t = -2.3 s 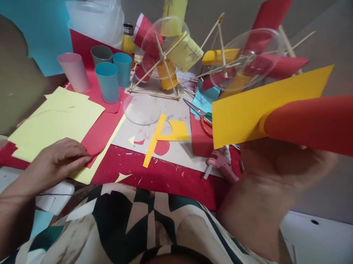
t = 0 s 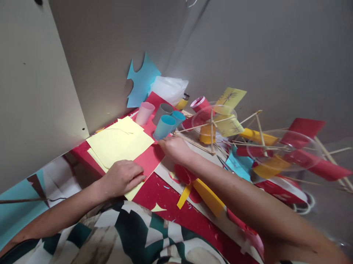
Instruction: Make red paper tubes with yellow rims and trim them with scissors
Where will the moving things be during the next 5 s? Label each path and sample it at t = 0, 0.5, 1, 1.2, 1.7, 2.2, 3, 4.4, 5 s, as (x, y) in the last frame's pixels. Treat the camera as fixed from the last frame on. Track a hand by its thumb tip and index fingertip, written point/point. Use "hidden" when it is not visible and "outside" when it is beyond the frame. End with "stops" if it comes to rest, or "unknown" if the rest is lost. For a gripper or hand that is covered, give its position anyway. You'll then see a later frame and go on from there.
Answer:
red paper tube with yellow rim: (185, 174) (185, 174) (185, 174) (185, 174) (185, 174) (185, 174) (185, 174) (247, 227) outside
large red paper sheet: (149, 160) (149, 161) (142, 160) (142, 159) (148, 161) (207, 117) (187, 157) hidden (208, 178)
left hand: (145, 176)/(140, 176) (141, 167)/(140, 170) (134, 173)/(133, 157) (123, 170)/(127, 154) (124, 169)/(127, 151) (126, 170)/(127, 148) (178, 138)/(170, 135) unknown
right hand: (165, 146)/(163, 149) (161, 147)/(163, 146) (149, 164)/(151, 169) (153, 165)/(153, 171) (166, 179)/(158, 180) (242, 144)/(254, 146) (221, 142)/(212, 137) (277, 234)/(271, 234) outside

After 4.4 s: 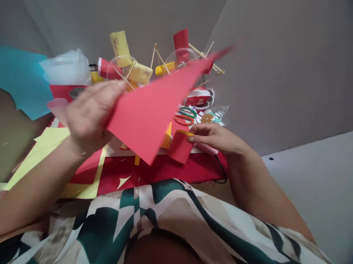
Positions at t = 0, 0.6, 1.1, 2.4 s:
red paper tube with yellow rim: (181, 146) (230, 111) (182, 128) (185, 116)
right hand: (186, 139)/(189, 139) (237, 115)/(248, 115) (187, 128)/(191, 133) (193, 121)/(193, 121)

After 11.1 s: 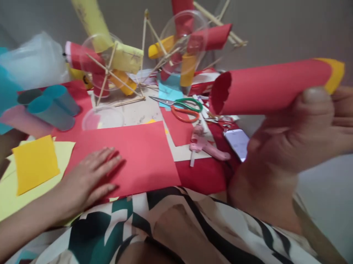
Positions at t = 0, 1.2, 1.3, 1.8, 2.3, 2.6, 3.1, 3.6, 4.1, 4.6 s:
red paper tube with yellow rim: (276, 87) (168, 152) (166, 152) (147, 130) (146, 128) (144, 128) (139, 123) (140, 131) (132, 114) (144, 100)
large red paper sheet: (126, 161) (130, 143) stops
pink hot glue gun: (203, 143) hidden hidden (204, 140) (205, 141) (232, 119) (187, 92) (178, 111) (201, 99) (199, 100)
left hand: (109, 182)/(120, 155) (177, 165)/(171, 109) (175, 162)/(170, 112) (158, 137)/(145, 99) (157, 129)/(144, 109) (153, 128)/(139, 100) (147, 119)/(135, 104) (147, 126)/(136, 111) (141, 111)/(126, 93) (151, 93)/(138, 91)
right hand: (340, 99)/(318, 92) (175, 152)/(181, 158) (183, 148)/(181, 145) (213, 152)/(207, 138) (215, 153)/(208, 136) (201, 137)/(214, 128) (171, 97)/(172, 105) (169, 116)/(166, 119) (185, 105)/(185, 111) (178, 109)/(181, 113)

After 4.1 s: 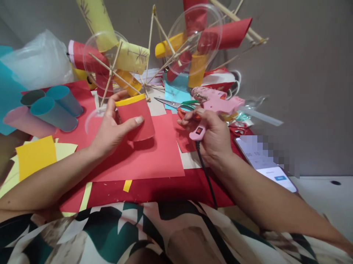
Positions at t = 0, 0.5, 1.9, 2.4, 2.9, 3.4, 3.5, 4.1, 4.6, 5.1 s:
red paper tube with yellow rim: (136, 118) (149, 104) (161, 128) (156, 117) (158, 128) (158, 125) (158, 126) (158, 128) (161, 130) (157, 127)
pink hot glue gun: (214, 104) (211, 106) (202, 108) (207, 108) (200, 114) (203, 111) (203, 111) (206, 109) (217, 108) (237, 102)
left hand: (145, 116)/(130, 95) (157, 97)/(143, 93) (157, 124)/(151, 131) (155, 119)/(153, 127) (159, 125)/(165, 130) (162, 129)/(166, 134) (161, 129)/(167, 132) (159, 128)/(168, 131) (161, 129)/(172, 126) (156, 124)/(163, 125)
right hand: (194, 110)/(194, 116) (186, 114)/(189, 118) (178, 118)/(180, 118) (181, 116)/(182, 119) (173, 127)/(174, 124) (175, 124)/(179, 122) (175, 124)/(178, 123) (175, 123)/(180, 125) (181, 121)/(191, 123) (196, 110)/(208, 112)

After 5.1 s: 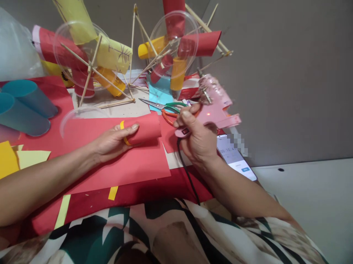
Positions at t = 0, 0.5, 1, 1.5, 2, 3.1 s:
red paper tube with yellow rim: (142, 130) (140, 127) (127, 110) (138, 127) (144, 135) (148, 150)
pink hot glue gun: (214, 105) (207, 104) (173, 124) (168, 128) stops
left hand: (142, 126)/(149, 127) (137, 118)/(143, 119) (119, 101)/(120, 99) (136, 117)/(140, 118) (145, 127)/(152, 132) (128, 104)/(129, 111)
right hand: (179, 112)/(190, 114) (176, 112)/(178, 117) (172, 133)/(178, 129) (166, 129)/(159, 128) (158, 138)/(163, 145) (162, 148)/(169, 157)

